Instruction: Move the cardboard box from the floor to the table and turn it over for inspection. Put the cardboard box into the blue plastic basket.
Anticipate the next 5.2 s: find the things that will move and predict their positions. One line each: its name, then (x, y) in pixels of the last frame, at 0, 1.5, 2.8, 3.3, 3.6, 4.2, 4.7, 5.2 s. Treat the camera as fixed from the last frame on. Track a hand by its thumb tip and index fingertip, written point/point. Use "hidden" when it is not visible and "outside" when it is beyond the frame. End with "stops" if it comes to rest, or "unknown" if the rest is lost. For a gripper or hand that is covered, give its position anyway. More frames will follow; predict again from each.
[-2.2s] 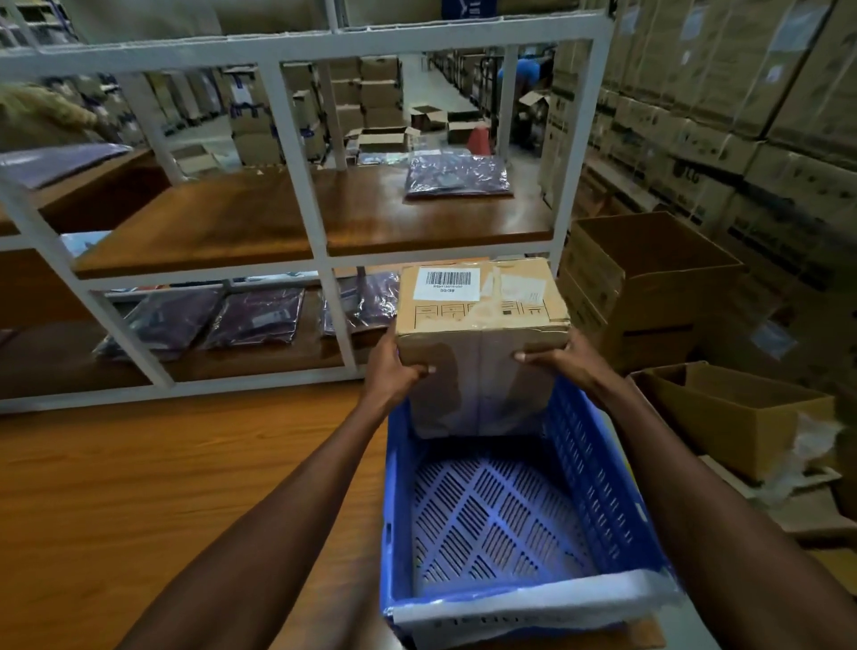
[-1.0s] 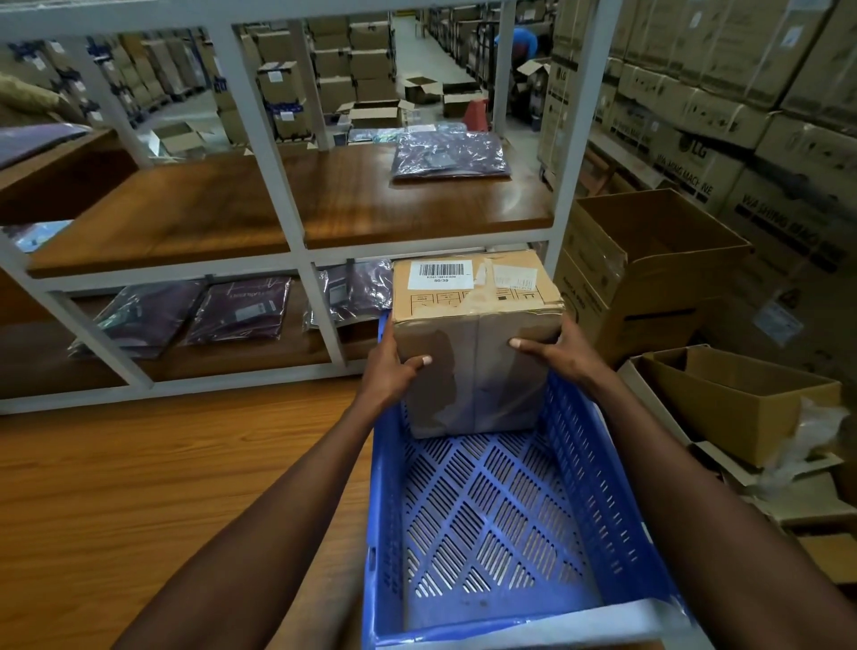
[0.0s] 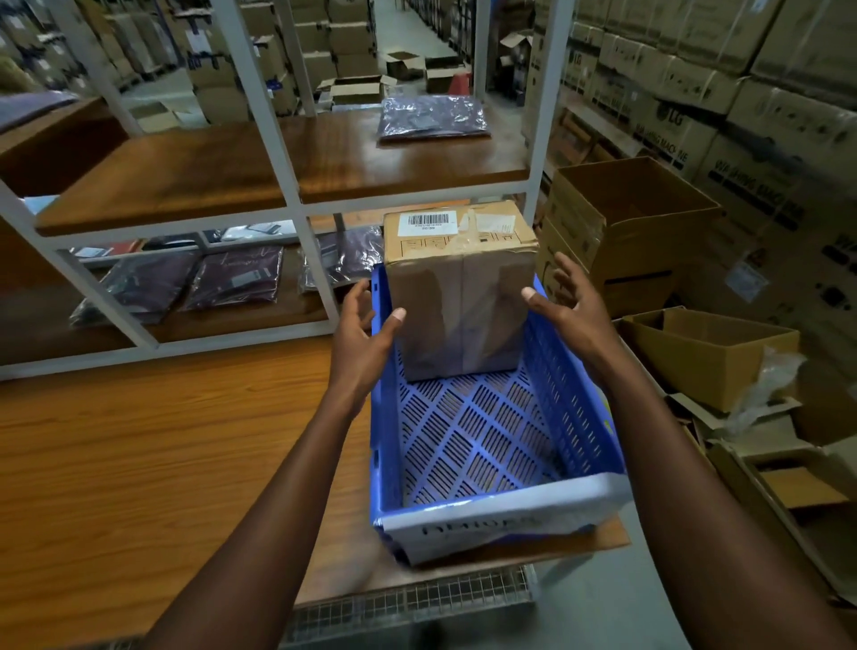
left hand: (398, 309)/(366, 279) outside unknown

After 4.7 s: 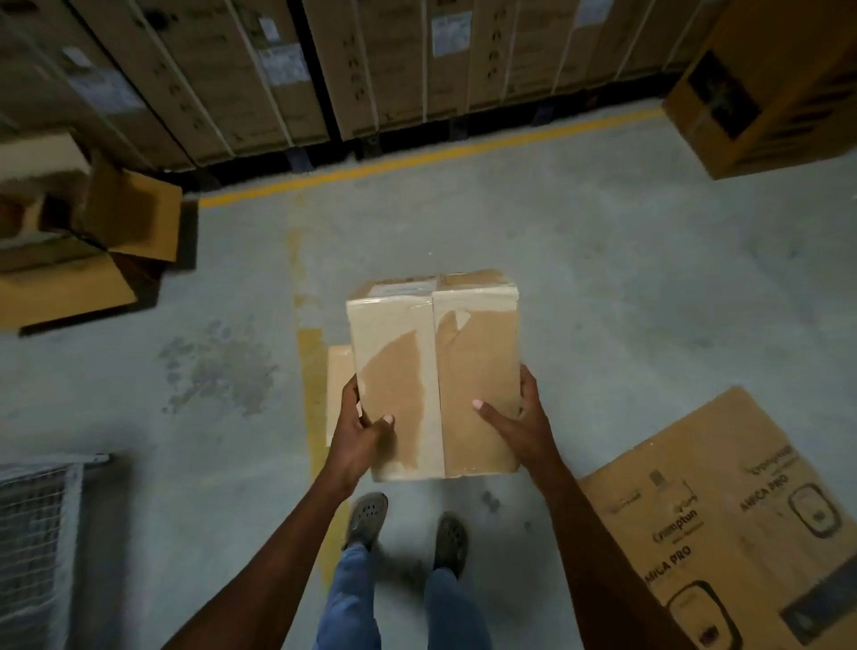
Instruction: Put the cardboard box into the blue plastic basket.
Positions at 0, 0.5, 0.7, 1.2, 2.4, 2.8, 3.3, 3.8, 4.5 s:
torn PICO cardboard box: (435, 378) (268, 383) (143, 414) outside outside outside outside outside outside
left hand: (391, 417)/(367, 376) (13, 528)/(113, 466) outside outside unknown
right hand: (474, 398)/(512, 364) (285, 415)/(314, 360) (104, 406)/(147, 386) outside unknown

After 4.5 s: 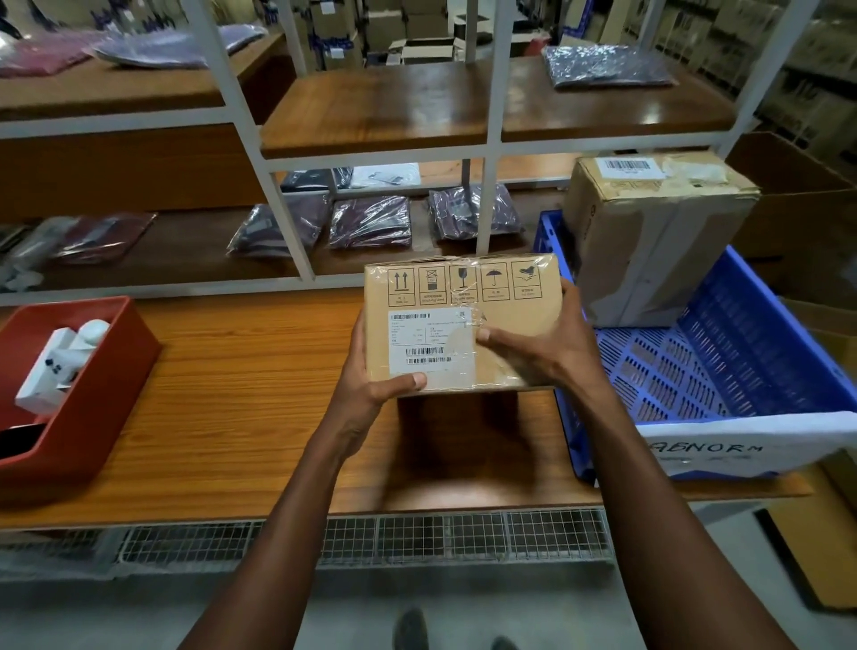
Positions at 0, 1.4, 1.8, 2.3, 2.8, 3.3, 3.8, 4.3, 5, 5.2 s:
torn PICO cardboard box: (463, 330) (465, 340) (469, 358) (460, 342) (457, 360) (458, 358) (455, 343) (458, 322) (464, 349) (465, 349)
left hand: (427, 380)/(381, 305) (425, 351)/(380, 308) (445, 384)/(396, 324) (429, 359)/(397, 328) (432, 396)/(385, 343) (438, 421)/(385, 375) (417, 303)/(363, 293) (440, 385)/(427, 294) (441, 364)/(415, 298) (435, 365)/(411, 301)
right hand: (481, 337)/(546, 282) (498, 369)/(550, 317) (512, 337)/(545, 318) (490, 392)/(532, 347) (494, 371)/(527, 349) (484, 414)/(518, 353) (445, 367)/(498, 275) (452, 349)/(491, 261) (473, 353)/(497, 300) (481, 359)/(535, 309)

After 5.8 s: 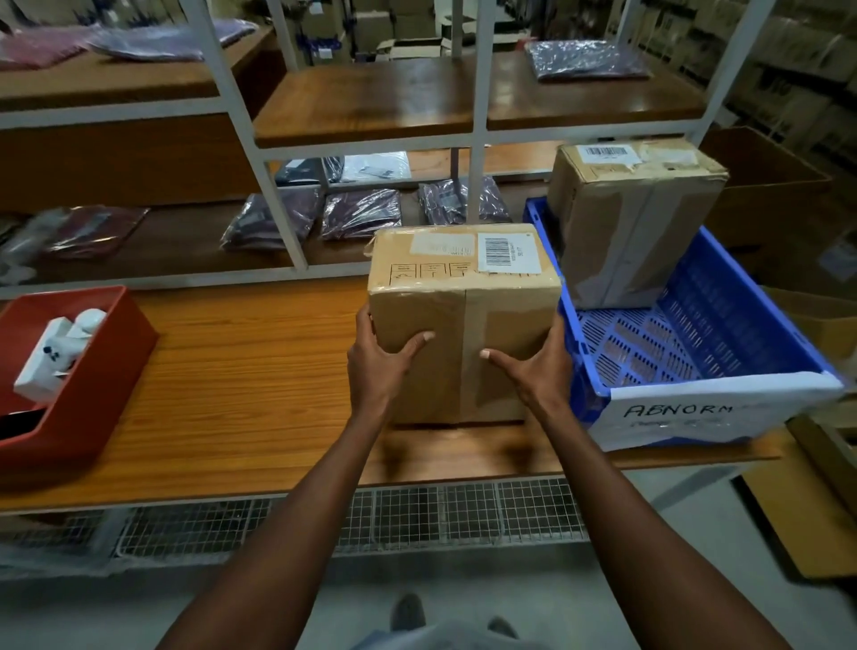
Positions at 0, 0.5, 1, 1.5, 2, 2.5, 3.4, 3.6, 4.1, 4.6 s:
torn PICO cardboard box: (462, 322) (457, 349) (452, 334) (451, 343) (450, 340) (454, 326) (465, 283) (462, 285) (445, 291) (434, 307)
left hand: (429, 331)/(379, 303) (443, 375)/(364, 297) (437, 338)/(417, 305) (431, 373)/(434, 358) (430, 394)/(423, 343) (423, 291)/(360, 239) (440, 274)/(376, 214) (429, 272)/(359, 223) (417, 277)/(375, 256) (401, 291)/(366, 249)
right hand: (481, 351)/(546, 306) (486, 315)/(534, 302) (447, 395)/(466, 325) (448, 368)/(467, 331) (465, 397)/(483, 334) (473, 307)/(547, 237) (422, 334)/(475, 263) (433, 332)/(478, 263) (471, 319)/(497, 267) (463, 287)/(471, 257)

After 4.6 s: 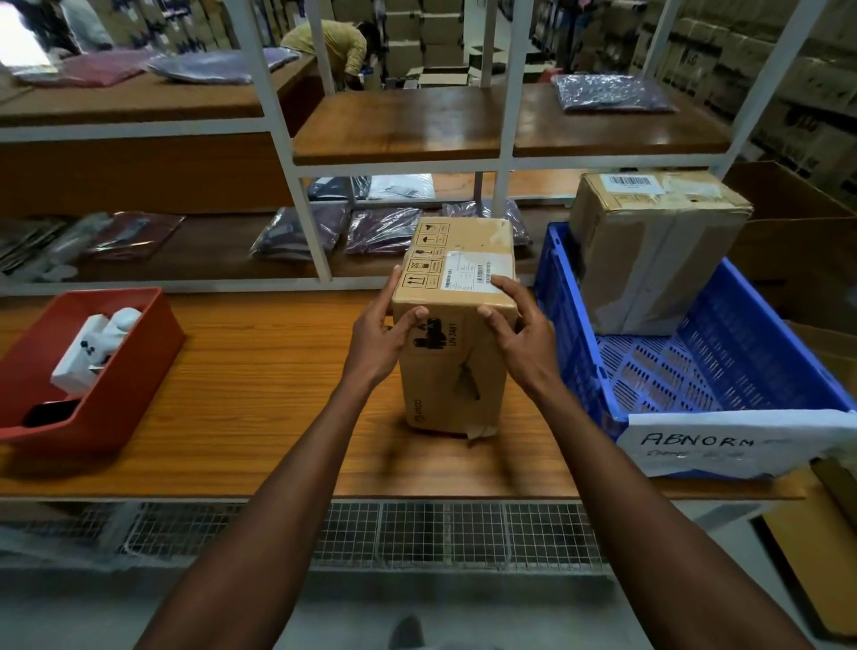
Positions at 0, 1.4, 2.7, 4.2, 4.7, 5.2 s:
torn PICO cardboard box: (455, 323) (461, 327) (464, 315) (476, 299) (471, 290) (480, 323)
left hand: (424, 307)/(393, 264) (458, 343)/(427, 300) (457, 380)/(417, 317) (459, 323)/(423, 281) (462, 337)/(428, 284) (466, 348)/(435, 295)
right hand: (484, 306)/(493, 277) (462, 338)/(509, 290) (496, 341)/(504, 317) (496, 319)/(540, 271) (486, 347)/(519, 290) (489, 337)/(535, 288)

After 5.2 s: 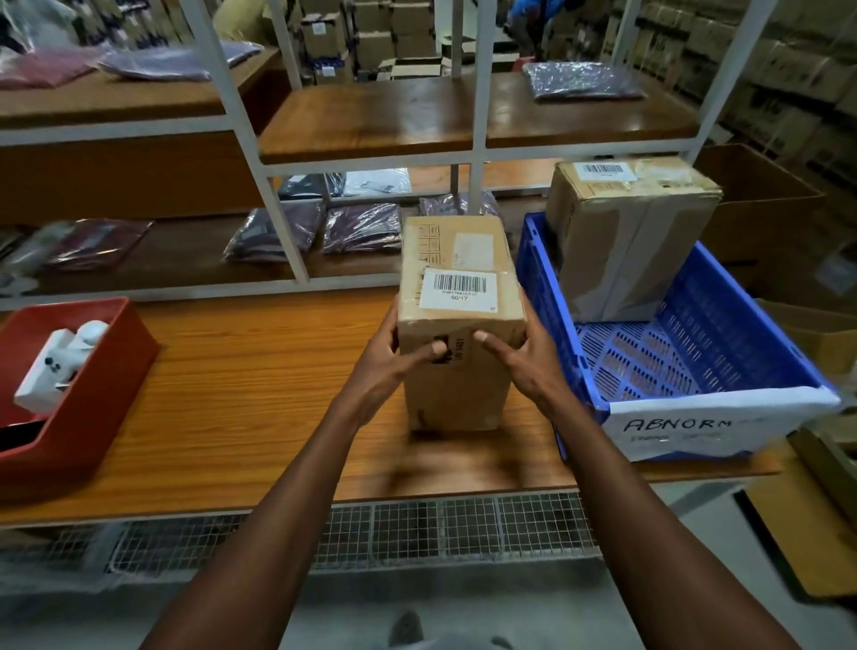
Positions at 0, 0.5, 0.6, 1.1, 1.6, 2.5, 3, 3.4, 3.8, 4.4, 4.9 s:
torn PICO cardboard box: (459, 319) (452, 330) (460, 341) (471, 325) (470, 304) (459, 327) (450, 324) (453, 325) (467, 309) (454, 294) (462, 289)
left hand: (446, 346)/(412, 293) (428, 316)/(403, 290) (433, 305)/(411, 288) (463, 391)/(410, 311) (451, 350)/(424, 306) (454, 354)/(413, 310) (432, 329)/(410, 315) (417, 290)/(414, 290) (461, 359)/(405, 286) (441, 337)/(407, 278) (442, 325)/(407, 282)
right hand: (468, 333)/(512, 281) (462, 348)/(507, 288) (462, 346)/(512, 288) (492, 294)/(520, 270) (475, 386)/(510, 317) (478, 341)/(503, 308) (477, 332)/(504, 287) (472, 313)/(510, 262) (492, 293)/(528, 256) (479, 338)/(510, 283) (471, 374)/(516, 285)

